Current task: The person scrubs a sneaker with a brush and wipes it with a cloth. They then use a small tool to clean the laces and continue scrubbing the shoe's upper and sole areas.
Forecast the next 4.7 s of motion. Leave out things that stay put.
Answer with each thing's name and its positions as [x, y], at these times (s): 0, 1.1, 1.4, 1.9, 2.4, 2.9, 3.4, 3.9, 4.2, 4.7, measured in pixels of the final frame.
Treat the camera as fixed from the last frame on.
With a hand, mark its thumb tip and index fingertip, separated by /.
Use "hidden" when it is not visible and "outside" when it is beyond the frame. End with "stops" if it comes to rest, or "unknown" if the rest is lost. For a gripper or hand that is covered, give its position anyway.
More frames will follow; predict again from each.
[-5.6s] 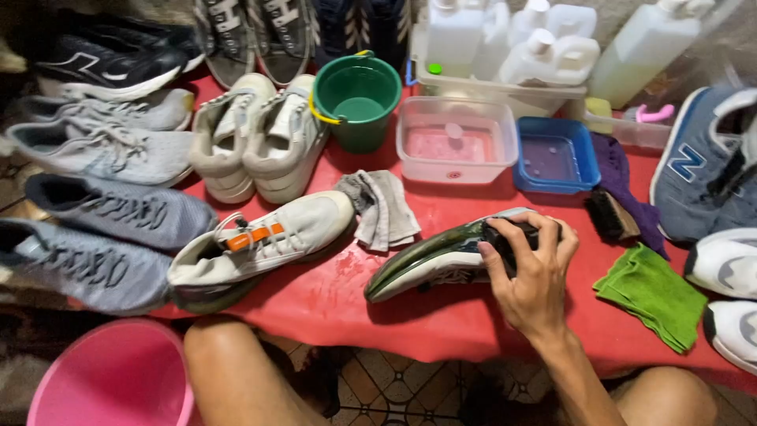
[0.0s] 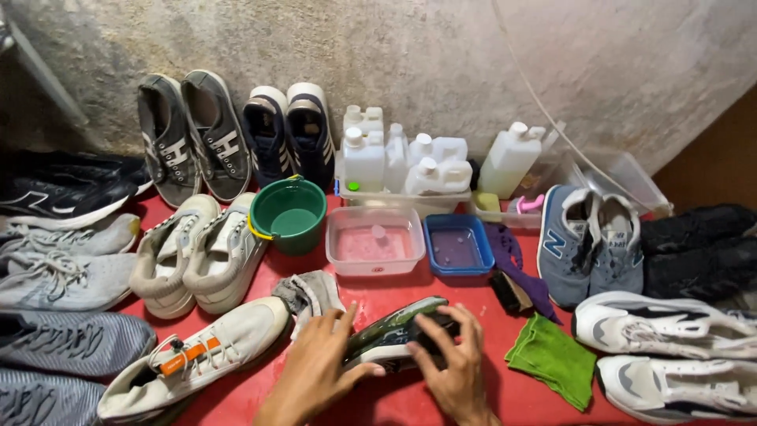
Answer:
black scrub brush: [435, 331] [414, 340] [414, 338] [435, 324] [436, 312] [423, 324] [426, 318] [424, 318] [416, 324] [434, 312]
left hand: [390, 371]/[359, 302] [397, 365]/[366, 340] [396, 366]/[367, 340] [395, 366]/[371, 330] [394, 365]/[365, 340] stops
right hand: [414, 342]/[422, 317] [399, 345]/[400, 320] [402, 341]/[403, 319] [412, 326]/[415, 308] [412, 318]/[415, 302] [405, 326]/[409, 309] [412, 320]/[414, 304] [403, 325]/[408, 309] [400, 330]/[404, 312] [410, 321]/[412, 308]

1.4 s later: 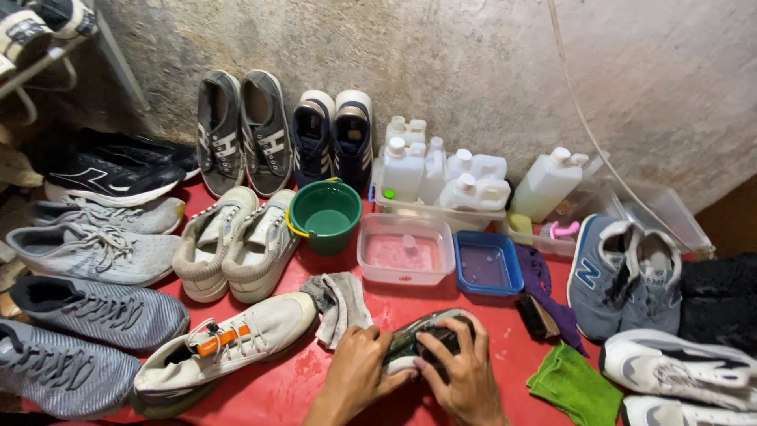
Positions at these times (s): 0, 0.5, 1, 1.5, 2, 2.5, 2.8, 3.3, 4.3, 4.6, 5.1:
navy and white sneaker with olive sole: [408, 346] [419, 347] [421, 347] [418, 347] [417, 348] [413, 349] [408, 352] [418, 349] [426, 347] stops
black scrub brush: [439, 347] [462, 335] [463, 323] [450, 334] [452, 329] [451, 328] [442, 333] [461, 323] [474, 314] stops
right hand: [427, 348]/[430, 327] [439, 335]/[443, 317] [439, 326]/[442, 311] [432, 333]/[436, 317] [438, 329]/[441, 313] [430, 333]/[435, 317] [425, 337]/[430, 319] [436, 329]/[438, 317] [452, 317]/[453, 307] stops

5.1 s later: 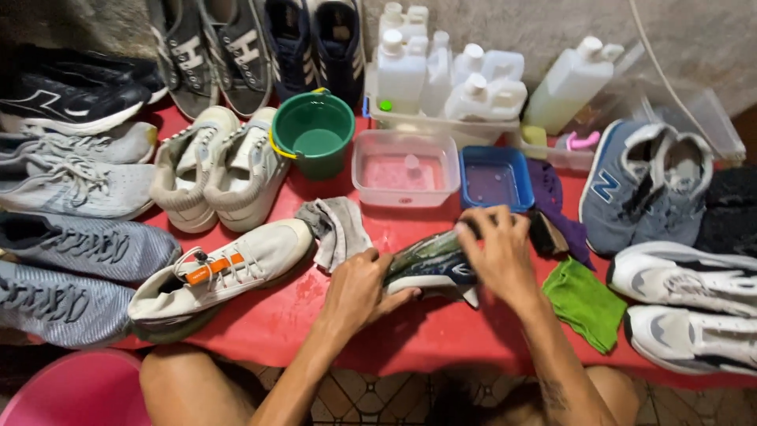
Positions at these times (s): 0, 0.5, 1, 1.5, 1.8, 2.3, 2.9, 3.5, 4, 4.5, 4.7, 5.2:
navy and white sneaker with olive sole: [426, 267] [422, 270] [412, 271] [421, 270] [425, 271] [421, 267] [421, 263] [421, 267] [413, 270] stops
black scrub brush: [480, 228] [461, 242] [450, 251] [464, 247] [473, 248] [468, 270] [470, 260] [472, 242] [454, 257] [447, 267] [439, 273] [446, 278]
right hand: [454, 235]/[459, 223] [445, 241]/[445, 230] [432, 251]/[435, 237] [450, 247]/[450, 235] [469, 233]/[461, 227] [454, 266]/[455, 253] [454, 255]/[458, 239] [440, 250]/[446, 235] [427, 262]/[432, 243] [422, 272]/[430, 252] [421, 276]/[424, 259] [427, 282]/[432, 260]

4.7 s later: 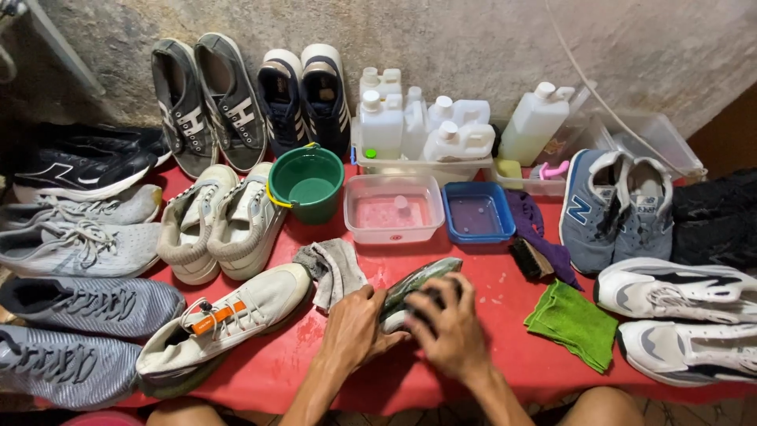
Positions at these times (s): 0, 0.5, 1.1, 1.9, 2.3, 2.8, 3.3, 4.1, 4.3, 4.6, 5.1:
black scrub brush: [431, 305] [438, 309] [431, 305] [449, 299] [462, 285] [459, 270] [443, 303] [498, 328] [509, 322] stops
grey-white wiping cloth: [330, 272] [330, 272] [330, 272] [330, 272] [330, 272] [330, 272] [330, 272] [345, 272] [349, 268] [436, 313] [499, 259]
left hand: [409, 335]/[383, 296] [408, 337]/[385, 296] [398, 334]/[381, 295] [403, 334]/[380, 297] [400, 335]/[380, 301] [401, 334]/[380, 296] [415, 338]/[378, 293] [328, 254]/[325, 247] [338, 260]/[349, 239] [413, 304]/[435, 285] [409, 338]/[379, 298]
right hand: [414, 309]/[416, 293] [421, 315]/[424, 293] [407, 308]/[413, 288] [437, 293]/[436, 278] [450, 287]/[453, 272] [432, 273]/[440, 261] [424, 304]/[431, 286] [474, 323]/[488, 308] [452, 316]/[463, 294] [416, 311]/[433, 259] [500, 281]/[502, 248]

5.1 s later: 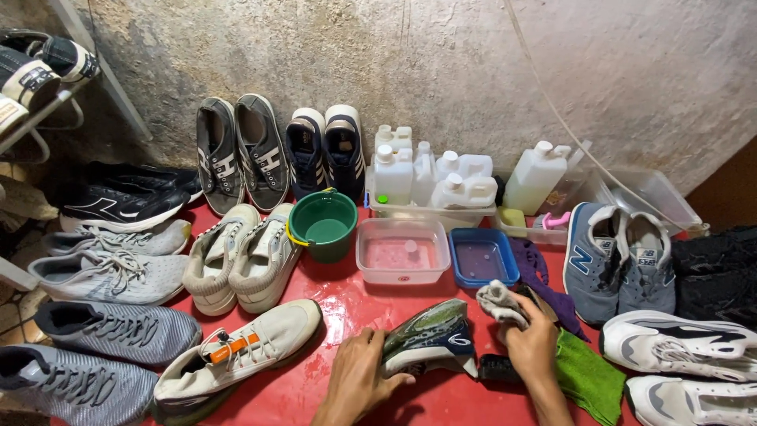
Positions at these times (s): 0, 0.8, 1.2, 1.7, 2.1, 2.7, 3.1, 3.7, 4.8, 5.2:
navy and white sneaker with olive sole: [423, 341] [416, 350] [411, 351] [404, 351] [407, 350] [419, 348] [416, 345] [421, 339] [413, 339] [408, 346]
grey-white wiping cloth: [502, 304] [453, 309] [446, 321] [435, 329] [427, 338] [466, 332] [455, 333] [464, 322] [448, 342] [448, 323]
left hand: [414, 381]/[385, 339] [396, 381]/[383, 344] [395, 381]/[385, 345] [392, 380]/[383, 318] [394, 377]/[382, 316] [394, 379]/[385, 322] [395, 381]/[388, 327] [395, 381]/[386, 325] [394, 382]/[386, 335] [394, 380]/[386, 334]
right hand: [504, 326]/[505, 294] [474, 332]/[436, 303] [462, 353]/[427, 319] [446, 367]/[411, 326] [443, 378]/[407, 340] [474, 365]/[451, 333] [466, 367]/[441, 334] [480, 350]/[460, 317] [463, 373]/[439, 340] [457, 351]/[435, 323]

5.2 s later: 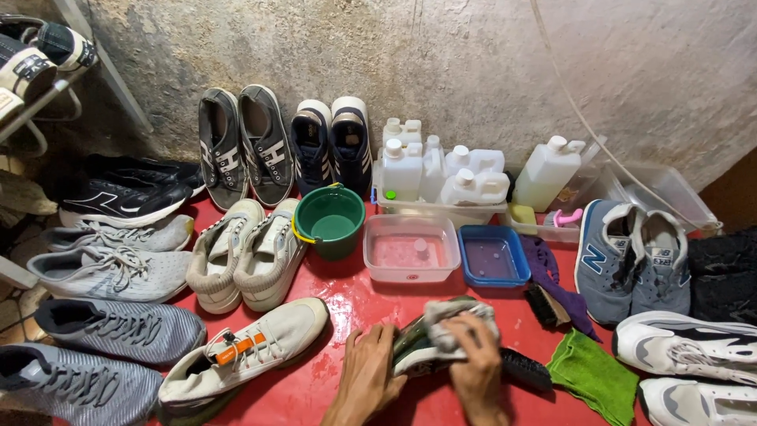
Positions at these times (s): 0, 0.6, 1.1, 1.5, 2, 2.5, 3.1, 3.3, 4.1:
grey-white wiping cloth: [459, 325] [461, 338] [453, 319] [427, 341] [446, 321] [472, 312] [457, 335] [469, 321] [451, 325]
right hand: [467, 353]/[446, 325] [468, 373]/[447, 340] [455, 341]/[437, 312] [443, 359]/[411, 334] [455, 360]/[422, 323] [485, 342]/[465, 298] [465, 374]/[431, 335] [470, 346]/[458, 321] [451, 367]/[421, 325]

